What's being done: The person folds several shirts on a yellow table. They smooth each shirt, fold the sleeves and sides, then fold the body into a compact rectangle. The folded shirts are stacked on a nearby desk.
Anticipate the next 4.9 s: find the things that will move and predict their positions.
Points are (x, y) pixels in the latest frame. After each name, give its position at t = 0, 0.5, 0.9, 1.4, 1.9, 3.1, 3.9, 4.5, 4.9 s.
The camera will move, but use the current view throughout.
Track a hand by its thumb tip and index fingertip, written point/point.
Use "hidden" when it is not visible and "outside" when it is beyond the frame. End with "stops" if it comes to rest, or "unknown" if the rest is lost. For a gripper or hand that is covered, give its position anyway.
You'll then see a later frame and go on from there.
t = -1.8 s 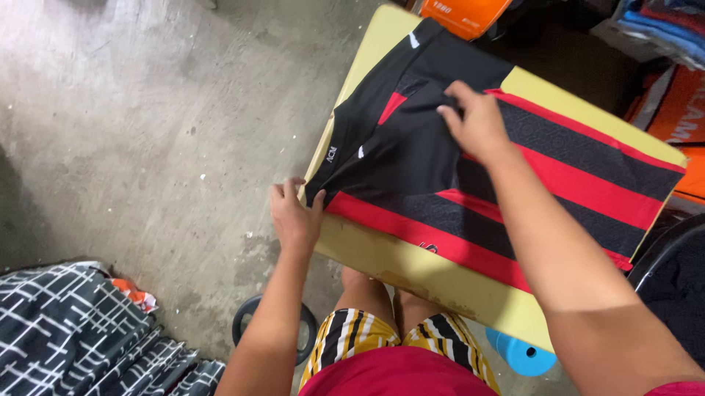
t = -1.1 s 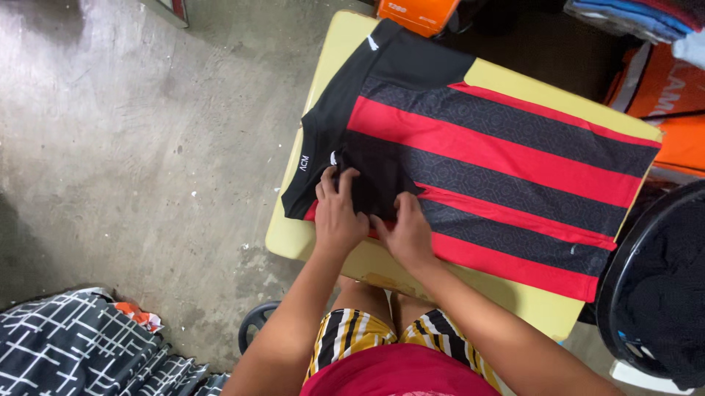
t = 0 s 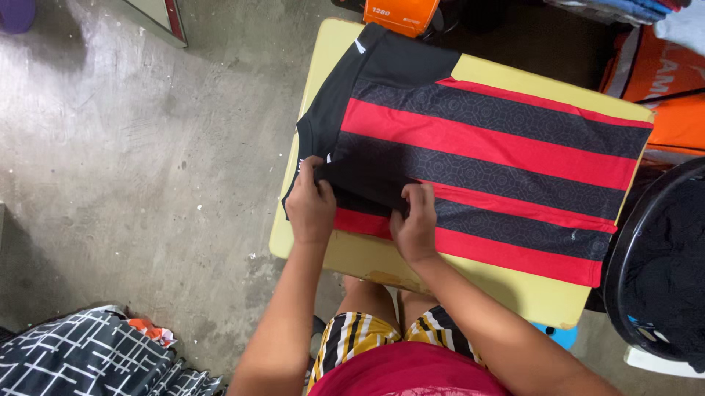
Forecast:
red and black striped jersey: (463, 165) (465, 166) (465, 167) (473, 167) (472, 165) (452, 204) (459, 209) stops
left hand: (320, 182)/(318, 164) (353, 187)/(347, 167) (382, 194)/(387, 168) (445, 151)/(449, 119) (386, 51)/(364, 39) (323, 190)/(314, 175) (325, 118)/(313, 105) (354, 173)/(340, 167) (340, 176)/(329, 170)
right hand: (399, 207)/(401, 193) (386, 224)/(387, 202) (399, 209)/(403, 189) (481, 165)/(491, 138) (612, 137)/(615, 125) (595, 262)/(594, 254) (420, 153)/(424, 140) (404, 175)/(413, 168) (409, 171)/(419, 147)

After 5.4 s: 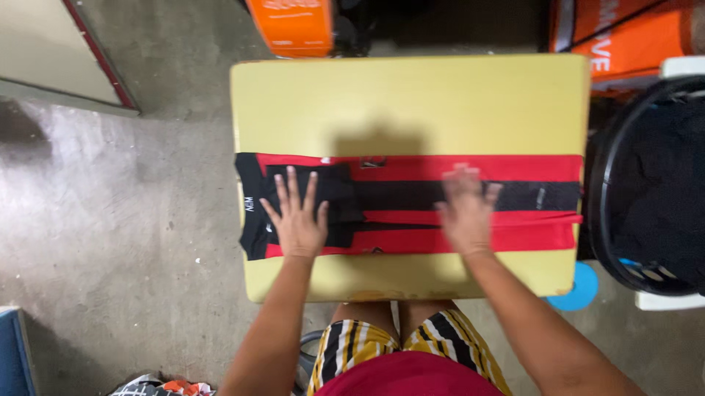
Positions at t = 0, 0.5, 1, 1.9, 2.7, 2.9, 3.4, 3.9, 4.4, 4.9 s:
red and black striped jersey: (410, 206) (409, 200) (402, 207) (379, 207) (308, 218) (306, 221) (295, 228) (350, 202) (471, 151) outside
left hand: (325, 203)/(312, 173) (430, 213)/(427, 186) (439, 192)/(440, 185) (462, 203)/(449, 184) (265, 209)/(284, 203) (263, 212)/(276, 203) (292, 215)/(306, 198) (294, 193)/(335, 177) (364, 119)/(407, 116) outside
right hand: (440, 205)/(449, 172) (539, 202)/(556, 198) (488, 238)/(495, 211) (457, 206)/(455, 195) (355, 231)/(350, 227) (371, 214)/(382, 204) (310, 260)/(310, 244) (384, 221)/(423, 197) (518, 130)/(509, 100) outside

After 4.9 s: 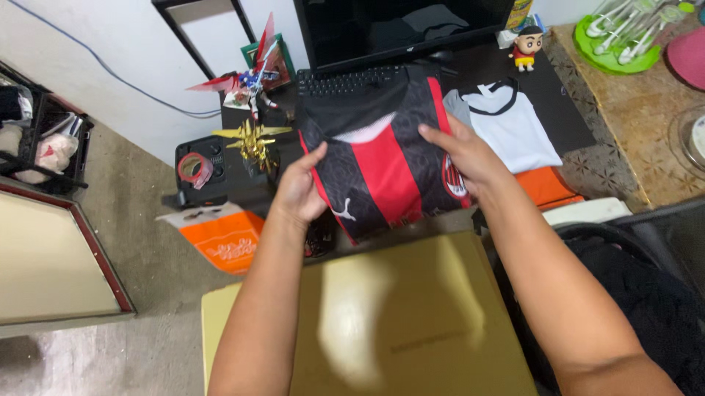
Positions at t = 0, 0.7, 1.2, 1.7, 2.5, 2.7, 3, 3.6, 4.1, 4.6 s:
red and black striped jersey: (383, 160) (357, 118) (361, 109) (368, 105) (381, 111) stops
black printed T-shirt: hidden hidden hidden hidden (589, 270) (591, 263) (596, 256) (585, 289) (557, 286) (463, 356)
left hand: (323, 145)/(349, 143) (320, 107)/(305, 88) (334, 145)/(313, 137) (346, 146)/(330, 141) (477, 269)/(478, 242) (492, 293)/(494, 269) (496, 312)/(493, 286) (480, 331)/(466, 282) (463, 345)/(450, 292) (406, 370)/(404, 359)
right hand: (421, 132)/(412, 108) (399, 104)/(402, 92) (410, 113)/(418, 115) (420, 123)/(427, 122) (554, 283)/(568, 276) (567, 267)/(572, 266) (564, 262)/(573, 261) (492, 281)/(490, 277) (507, 286)/(510, 273) (413, 386)/(398, 373)

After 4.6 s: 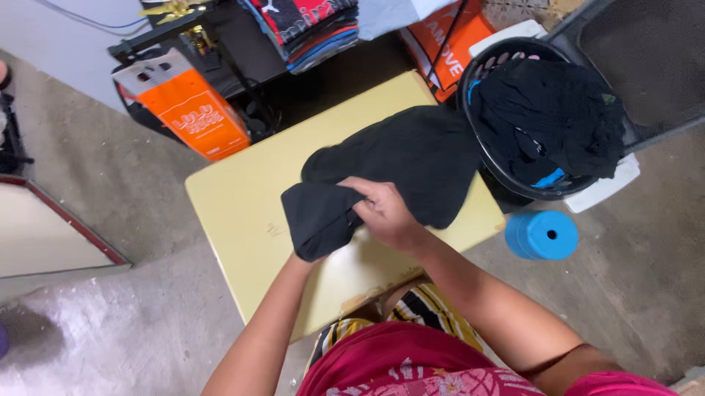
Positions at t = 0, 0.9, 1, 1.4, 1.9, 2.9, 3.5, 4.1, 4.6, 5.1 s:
black printed T-shirt: (391, 171) (420, 210) (416, 172) (374, 198) (445, 233) (451, 253) (480, 212) (486, 185) (437, 124) (452, 201)
left hand: (358, 215)/(353, 205) (406, 232)/(388, 210) (415, 216)/(409, 211) (316, 170)/(338, 133) (424, 224)/(407, 207) (493, 208)/(462, 180) (371, 218)/(374, 194) (574, 263)/(567, 225) (466, 180)/(458, 153) (367, 190)/(381, 165)
right hand: (352, 202)/(338, 195) (457, 129)/(433, 135) (471, 111)/(442, 115) (434, 235)/(422, 217) (448, 233)/(429, 184) (482, 182)/(465, 184) (590, 85)/(580, 73) (422, 173)/(411, 182) (422, 152)/(407, 160) (470, 128)/(448, 135)

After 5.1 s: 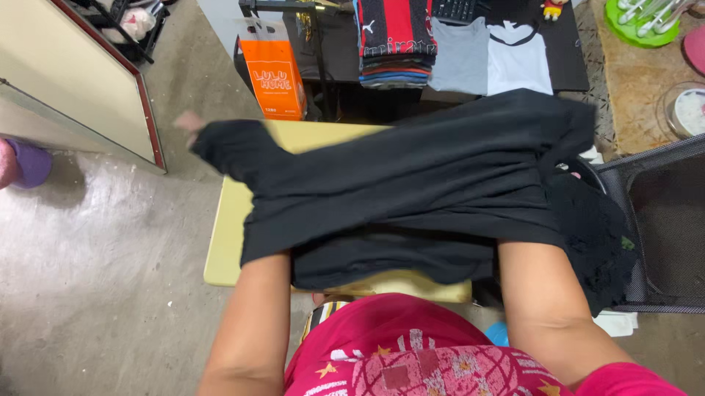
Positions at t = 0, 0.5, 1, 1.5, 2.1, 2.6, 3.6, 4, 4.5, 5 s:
black printed T-shirt: (402, 187) (419, 203) (371, 168) (357, 127) (373, 185) (366, 174) (359, 185) (346, 203) (355, 221) (342, 215)
left hand: (340, 143)/(360, 133) (294, 141)/(324, 136) (222, 173)/(226, 174) (172, 144)/(206, 140) (311, 207)/(295, 205) (346, 226)/(327, 217) (265, 207)/(258, 187) (257, 221)/(253, 217) (265, 234)/(266, 222) (250, 217)/(264, 209)
right hand: (444, 143)/(427, 145) (416, 182)/(402, 186) (531, 115)/(511, 112) (534, 108)/(510, 105) (448, 184)/(439, 182) (421, 223)/(421, 198) (482, 170)/(484, 163) (478, 179)/(471, 170) (474, 191)/(473, 183) (485, 191)/(480, 188)

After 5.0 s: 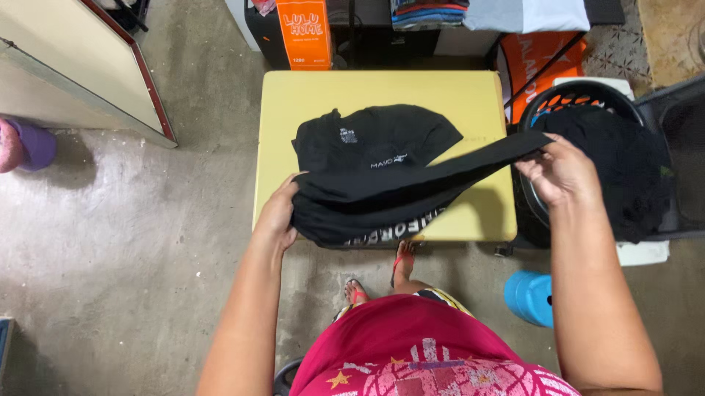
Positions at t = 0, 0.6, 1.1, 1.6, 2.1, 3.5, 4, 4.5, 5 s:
black printed T-shirt: (391, 176) (403, 172) (438, 149) (416, 153) (415, 42) (348, 161) (370, 166) (397, 151) (398, 138)
left hand: (296, 184)/(309, 175) (371, 164)/(378, 145) (336, 181)/(329, 169) (310, 180)/(304, 175) (249, 149)/(255, 113) (345, 208)/(353, 188) (262, 224)/(262, 203) (268, 168)/(287, 148) (260, 141)/(260, 119)
right hand: (542, 141)/(537, 138) (467, 156)/(466, 146) (585, 70)/(595, 61) (548, 81)/(543, 68) (607, 17)/outside (410, 205)/(401, 195) (559, 130)/(562, 122) (626, 88)/(635, 73) (549, 48)/(549, 45)

